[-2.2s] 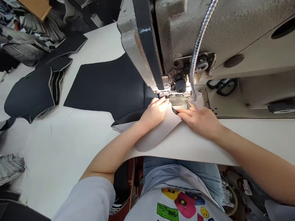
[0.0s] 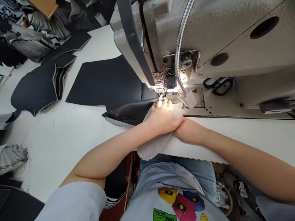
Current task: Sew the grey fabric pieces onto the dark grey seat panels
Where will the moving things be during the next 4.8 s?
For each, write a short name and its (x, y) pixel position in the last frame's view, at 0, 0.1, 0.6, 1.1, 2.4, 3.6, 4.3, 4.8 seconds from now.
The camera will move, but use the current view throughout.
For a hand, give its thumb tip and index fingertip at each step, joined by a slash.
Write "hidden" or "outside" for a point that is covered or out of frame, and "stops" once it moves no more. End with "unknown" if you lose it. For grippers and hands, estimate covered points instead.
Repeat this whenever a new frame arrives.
dark grey seat panel: (115, 88) (117, 88) (115, 89) (115, 89) (114, 78) (117, 58) (118, 58) (119, 55)
light grey fabric piece: (156, 138) (152, 128) (147, 121) (148, 132) (142, 105) (137, 98) (136, 97) (136, 90)
left hand: (181, 118)/(171, 108) (175, 119)/(170, 109) (169, 112)/(168, 105) (165, 114)/(168, 106) (159, 110)/(167, 106) (159, 101)/(164, 100) (161, 104)/(163, 105) (160, 99)/(162, 100)
right hand: (176, 130)/(172, 134) (175, 131)/(169, 134) (172, 131)/(162, 134) (167, 145)/(159, 134) (149, 135)/(151, 127) (163, 117)/(160, 107) (171, 112)/(165, 108) (168, 111)/(165, 101)

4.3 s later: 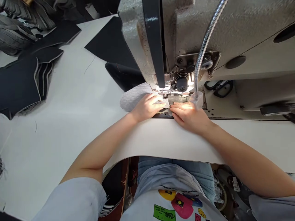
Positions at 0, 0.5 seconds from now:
light grey fabric piece: (136, 98) (136, 91)
left hand: (163, 106)/(165, 106) (162, 100)/(163, 101)
right hand: (174, 114)/(167, 110) (170, 113)/(166, 103)

